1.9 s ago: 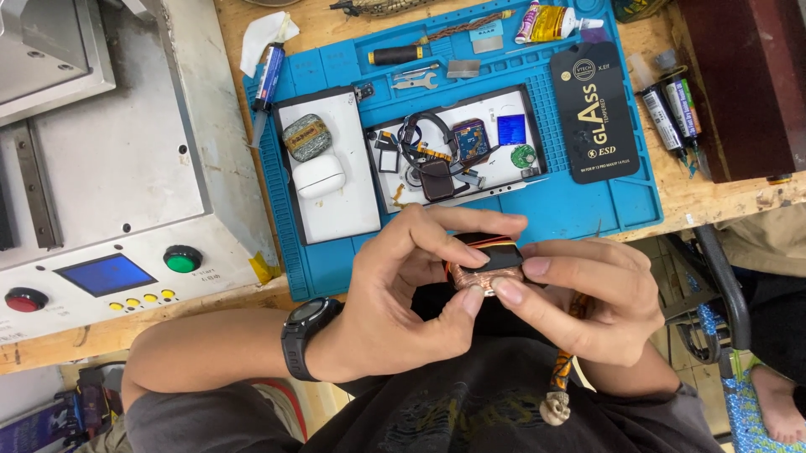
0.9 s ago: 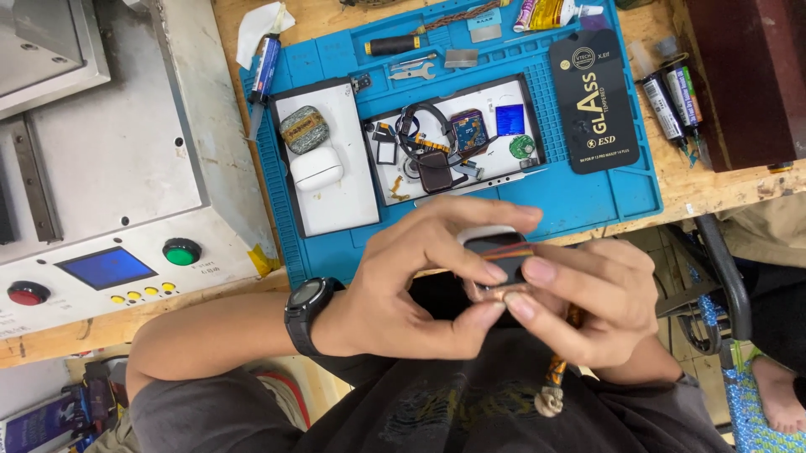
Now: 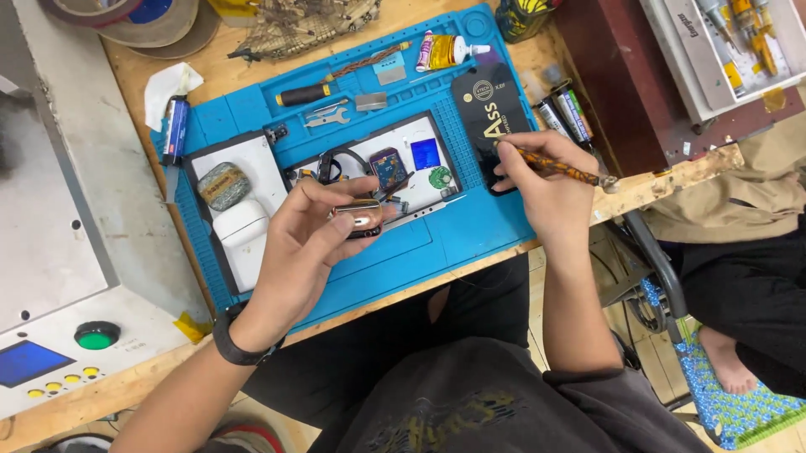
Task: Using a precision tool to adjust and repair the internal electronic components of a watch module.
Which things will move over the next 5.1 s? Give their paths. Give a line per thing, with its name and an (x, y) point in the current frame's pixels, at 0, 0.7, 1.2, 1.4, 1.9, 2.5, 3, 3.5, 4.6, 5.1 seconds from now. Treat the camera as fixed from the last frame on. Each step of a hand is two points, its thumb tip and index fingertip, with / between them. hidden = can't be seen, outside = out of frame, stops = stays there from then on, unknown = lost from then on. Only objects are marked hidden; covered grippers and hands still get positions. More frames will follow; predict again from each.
black and copper electronic module: (358, 219) (367, 249) (358, 370) (369, 410) (373, 416) (374, 403) (364, 414) (355, 415) (348, 420) (321, 341)
orange patterned precision knife: (549, 164) (538, 168) (603, 224) (575, 452) outside outside outside outside outside (557, 439)
left hand: (350, 217)/(346, 209) (367, 254)/(355, 241) (364, 389)/(347, 377) (378, 439)/(357, 429) (390, 452)/(357, 439) (391, 439)/(362, 429) (376, 448)/(350, 436) (370, 446)/(345, 434) (366, 451)/(340, 438) (319, 360)/(310, 345)
right hand: (501, 145)/(499, 140) (495, 148)/(498, 140) (565, 190)/(568, 181) (522, 404)/(527, 418) outside/(447, 445) (455, 452)/(439, 433) outside/(429, 445) outside/(424, 446) outside/(417, 445) (536, 423)/(488, 336)

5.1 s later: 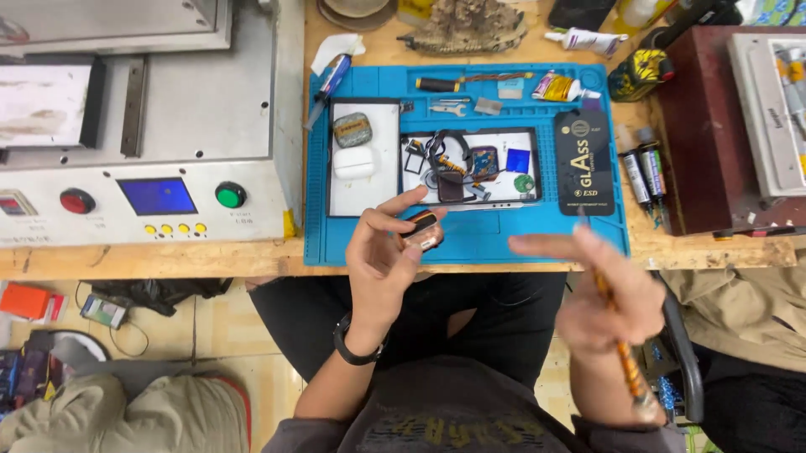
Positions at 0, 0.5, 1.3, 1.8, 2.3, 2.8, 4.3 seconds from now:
black and copper electronic module: (423, 233) (440, 226) (445, 220) (443, 213) (443, 209) stops
orange patterned precision knife: (615, 321) outside (645, 138) (630, 221) (628, 218) (628, 216) (632, 192)
left hand: (418, 245)/(411, 235) (435, 234)/(426, 224) (436, 226)/(430, 217) (436, 219)/(428, 212) (435, 215)/(426, 209) stops
right hand: (598, 312)/(581, 234) outside outside (625, 175)/(598, 178) (607, 177)/(598, 185) (604, 175)/(603, 179) (607, 161)/(592, 175)

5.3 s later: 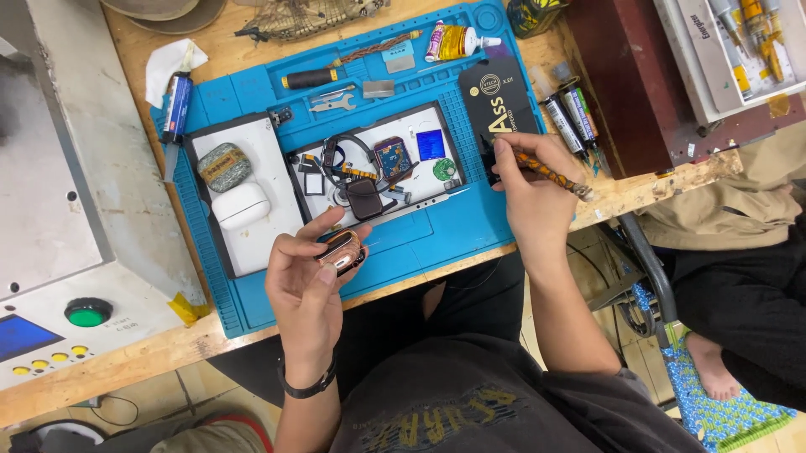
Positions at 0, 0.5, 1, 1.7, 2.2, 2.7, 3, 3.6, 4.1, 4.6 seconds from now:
black and copper electronic module: (341, 253) (333, 255) (347, 312) (348, 326) (348, 330) (353, 347) (371, 349) (371, 350) (374, 345) (380, 340)
orange patterned precision knife: (535, 166) (562, 186) (465, 396) (455, 406) (456, 409) (554, 346) (472, 365) (472, 357) stops
left hand: (335, 269)/(322, 256) (326, 271)/(316, 264) (346, 337)/(335, 326) (350, 352)/(335, 338) (352, 356)/(336, 344) (351, 379)/(340, 359) (368, 380)/(356, 363) (375, 388)/(359, 367) (379, 380)/(363, 363) (388, 364)/(367, 357)
right hand: (499, 139)/(497, 135) (527, 145)/(522, 132) (439, 399)/(424, 360) (419, 394)/(408, 367) (422, 397)/(411, 369) (560, 356)/(531, 283) (409, 360)/(402, 353) (405, 359)/(406, 345) (408, 357)/(409, 345) (406, 351)/(407, 341)

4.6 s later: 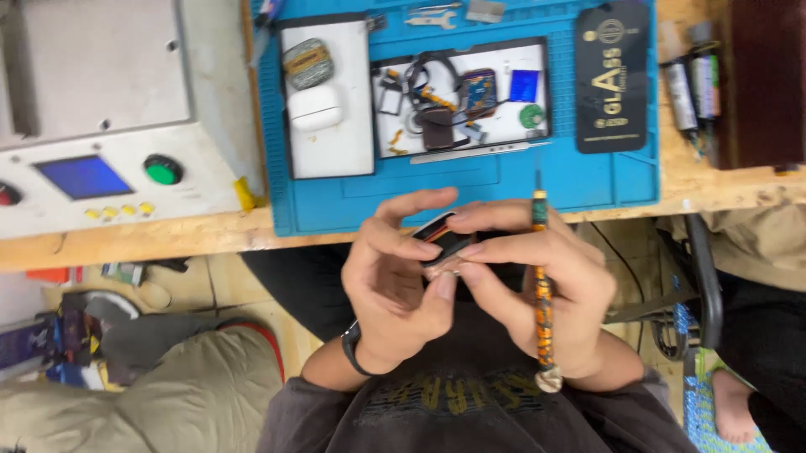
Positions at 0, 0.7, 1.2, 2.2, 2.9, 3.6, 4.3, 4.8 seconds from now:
black and copper electronic module: (446, 245) (451, 178) (450, 162) (450, 166) (428, 168) stops
orange patterned precision knife: (543, 283) (659, 145) (657, 136) (659, 123) (517, 256) (485, 253) stops
left hand: (448, 270)/(429, 259) (452, 188)/(428, 186) (444, 174)/(432, 168) (443, 179)/(431, 174) (429, 183)/(415, 178) (427, 181)/(414, 174) (427, 183)/(412, 179) (429, 185)/(414, 181)
right hand: (469, 263)/(473, 253) (624, 100)/(635, 91) (631, 97)/(618, 109) (636, 80)/(621, 89) (492, 244)/(495, 223) (462, 232)/(465, 216) stops

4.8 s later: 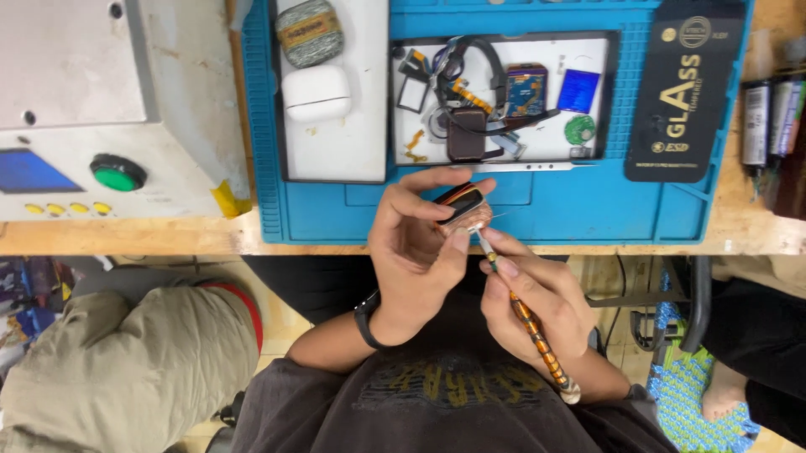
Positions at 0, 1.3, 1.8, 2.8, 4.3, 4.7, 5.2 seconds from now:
orange patterned precision knife: (525, 317) (747, 168) (742, 210) (536, 326) (536, 331) (567, 330) (739, 195)
left hand: (466, 231)/(447, 221) (471, 220)/(454, 209) (473, 223)/(456, 211) (465, 231)/(462, 213) (460, 235)/(459, 224) (473, 232)/(468, 221) (474, 227)/(462, 217)
right hand: (493, 276)/(502, 263) (708, 120)/(701, 116) (718, 157)/(711, 151) (497, 271)/(495, 265) (496, 273)/(497, 269) (515, 290)/(520, 268) (709, 144)/(702, 136)

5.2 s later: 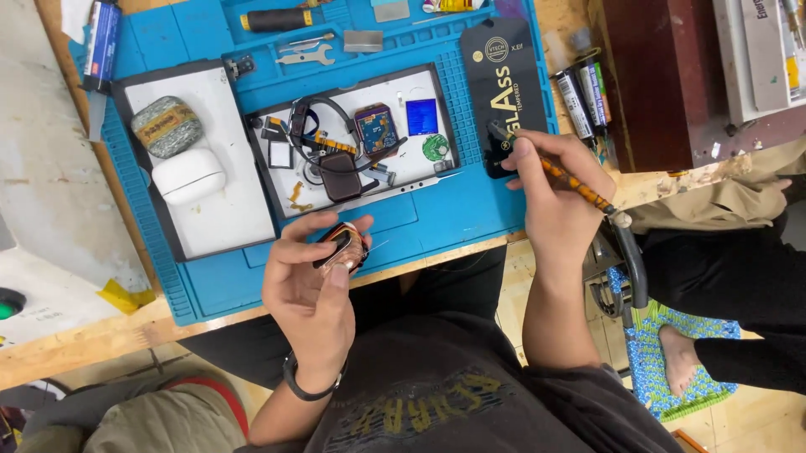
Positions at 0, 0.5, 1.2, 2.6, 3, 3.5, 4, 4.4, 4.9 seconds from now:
black and copper electronic module: (341, 249) (343, 248) (330, 254) (325, 260) (331, 298) (354, 321) (356, 316) stops
orange patterned precision knife: (559, 174) (555, 169) (462, 325) (450, 337) (440, 325) (454, 351) stops
left hand: (342, 263)/(332, 256) (343, 263)/(333, 256) (338, 267)/(327, 260) (333, 271)/(322, 264) (340, 315)/(331, 303) (356, 353)/(346, 338) (364, 349)/(350, 337) (364, 346)/(351, 330) (368, 345)/(351, 330)
right hand: (522, 140)/(517, 134) (516, 136)/(512, 132) (427, 307)/(421, 288) (452, 337)/(424, 295) (385, 314)/(392, 282) (403, 332)/(403, 315) (406, 325)/(407, 321) stops

